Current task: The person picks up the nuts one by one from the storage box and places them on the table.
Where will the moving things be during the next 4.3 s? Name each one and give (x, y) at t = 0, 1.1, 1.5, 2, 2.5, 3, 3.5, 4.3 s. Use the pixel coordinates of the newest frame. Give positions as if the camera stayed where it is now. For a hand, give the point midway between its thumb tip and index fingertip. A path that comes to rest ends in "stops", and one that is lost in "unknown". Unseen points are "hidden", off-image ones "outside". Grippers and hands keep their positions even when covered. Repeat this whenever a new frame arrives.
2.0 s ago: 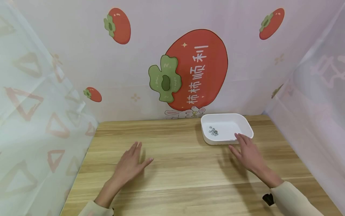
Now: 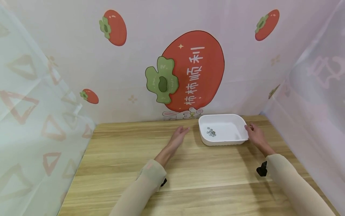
white plastic storage box: (223, 130) (223, 130) (223, 129) (222, 130) (216, 132) (206, 136) (193, 143) (182, 157)
left hand: (183, 126) (199, 127) (201, 128) (201, 129) (194, 131) (181, 135) (168, 144) (155, 159)
right hand: (247, 125) (245, 125) (245, 126) (244, 126) (238, 130) (228, 132) (216, 140) (205, 154)

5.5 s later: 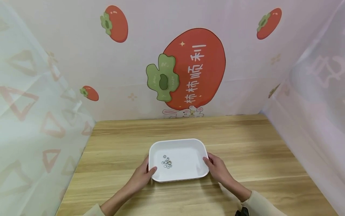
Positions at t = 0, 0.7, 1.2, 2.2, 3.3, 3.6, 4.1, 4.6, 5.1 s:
left hand: (151, 160) (155, 160) (158, 163) stops
right hand: (200, 157) (204, 147) (197, 145) (179, 160) (172, 168) stops

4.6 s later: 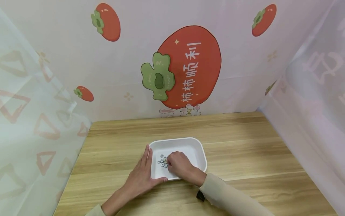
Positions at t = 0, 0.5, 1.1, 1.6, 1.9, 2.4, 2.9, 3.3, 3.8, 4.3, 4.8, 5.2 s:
small metal nut: hidden hidden (174, 155) (177, 152) (181, 149) (188, 147) (197, 145) (205, 144) (213, 142) (222, 138) (231, 136) (238, 135)
right hand: (169, 167) (169, 166) (172, 158) (175, 154) (178, 152) (185, 148) (195, 145) (203, 143) (211, 141) (220, 138) (228, 135) (236, 135)

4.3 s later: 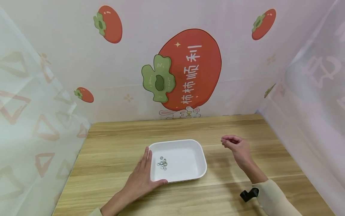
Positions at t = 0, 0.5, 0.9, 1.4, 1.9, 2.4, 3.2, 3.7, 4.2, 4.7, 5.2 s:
small metal nut: (222, 140) (231, 138) (238, 137) (246, 138) (251, 140) (253, 144) (253, 149) (254, 149) (254, 149) (254, 149) hidden
right hand: (219, 140) (228, 137) (236, 137) (244, 136) (249, 139) (253, 144) (254, 151) (254, 150) (254, 150) (254, 149) (248, 145)

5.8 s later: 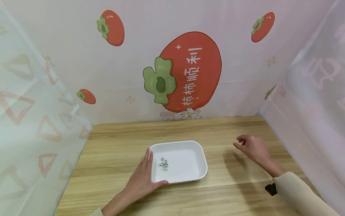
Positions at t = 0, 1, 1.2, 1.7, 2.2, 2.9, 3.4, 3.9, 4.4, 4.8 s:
right hand: (234, 143) (217, 144) (212, 145) (203, 148) (192, 154) (180, 163) (176, 166) (171, 168) (169, 171) (168, 172)

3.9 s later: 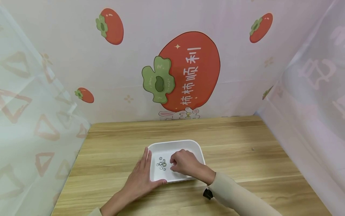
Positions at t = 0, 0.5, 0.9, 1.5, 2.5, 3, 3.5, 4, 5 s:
small metal nut: hidden hidden hidden hidden hidden (167, 164) (169, 159) (174, 155) (185, 150)
right hand: (169, 168) (168, 171) (167, 171) (163, 171) (166, 169) (166, 167) (168, 161) (172, 157) (182, 153)

